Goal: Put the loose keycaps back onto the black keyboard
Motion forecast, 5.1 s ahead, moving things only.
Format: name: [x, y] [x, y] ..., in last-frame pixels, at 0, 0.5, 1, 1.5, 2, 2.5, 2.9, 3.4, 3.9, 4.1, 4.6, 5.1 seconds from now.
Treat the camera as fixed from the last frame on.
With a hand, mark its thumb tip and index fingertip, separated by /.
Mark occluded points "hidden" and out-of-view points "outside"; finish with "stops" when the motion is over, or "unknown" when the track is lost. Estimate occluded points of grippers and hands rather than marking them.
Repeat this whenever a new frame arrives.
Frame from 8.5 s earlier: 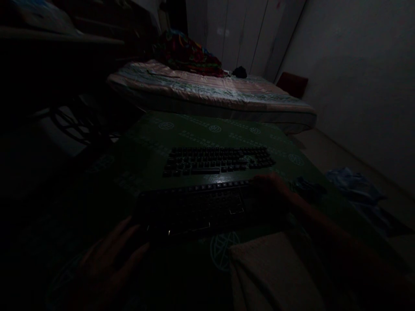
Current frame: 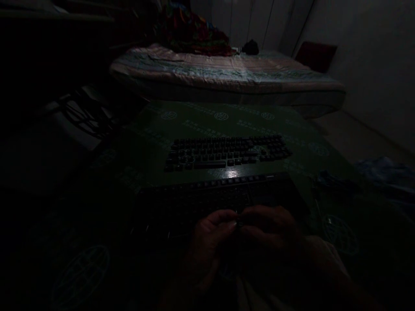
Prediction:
small black keycap: [238, 219] [239, 221] [240, 222] [243, 222] [245, 222] [246, 216] [248, 211] hidden hidden hidden hidden hidden
left hand: [239, 225]/[236, 217] [239, 225]/[236, 219] [239, 225]/[236, 219] [242, 227]/[239, 222] [245, 229]/[242, 224] [244, 227]/[242, 221] [244, 228]/[241, 219] [248, 233]/[245, 225] [249, 236]/[247, 228] stops
right hand: [244, 228]/[238, 223] [242, 229]/[239, 225] [244, 229]/[240, 224] [247, 227]/[244, 223] [248, 223]/[245, 222] [251, 217]/[245, 221] [252, 211]/[247, 217] [275, 176]/[274, 173] [265, 178]/[263, 178] [265, 178]/[263, 177] [266, 176]/[263, 178] [268, 175]/[263, 179]

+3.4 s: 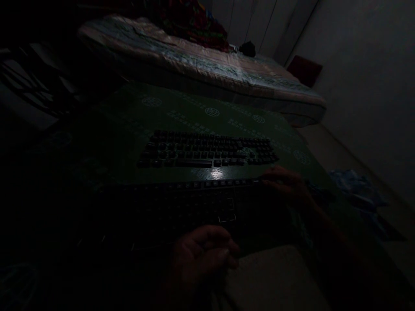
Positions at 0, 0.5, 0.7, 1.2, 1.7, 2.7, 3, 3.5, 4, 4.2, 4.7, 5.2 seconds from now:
left hand: [231, 250]/[228, 238] [231, 252]/[230, 241] [232, 253]/[231, 243] stops
right hand: [263, 183]/[262, 180] [252, 184]/[250, 184] stops

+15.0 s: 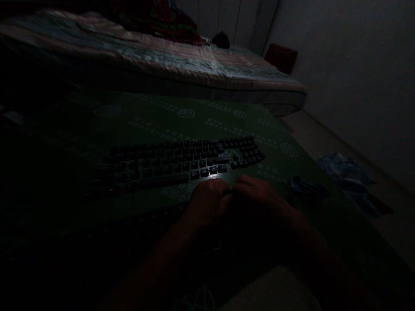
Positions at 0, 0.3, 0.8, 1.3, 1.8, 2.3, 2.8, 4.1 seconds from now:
left hand: [228, 197]/[232, 201] [228, 196]/[232, 200] [230, 196]/[235, 199] [227, 196]/[234, 198] [220, 187]/[230, 183] [221, 185]/[230, 181] [218, 178]/[226, 174] [228, 215]/[229, 189]
right hand: [238, 195]/[235, 197] [238, 196]/[235, 197] [236, 197]/[234, 200] [234, 201]/[233, 203] [235, 201]/[232, 199] [239, 199]/[234, 199] [253, 184]/[244, 179] [248, 184]/[241, 182]

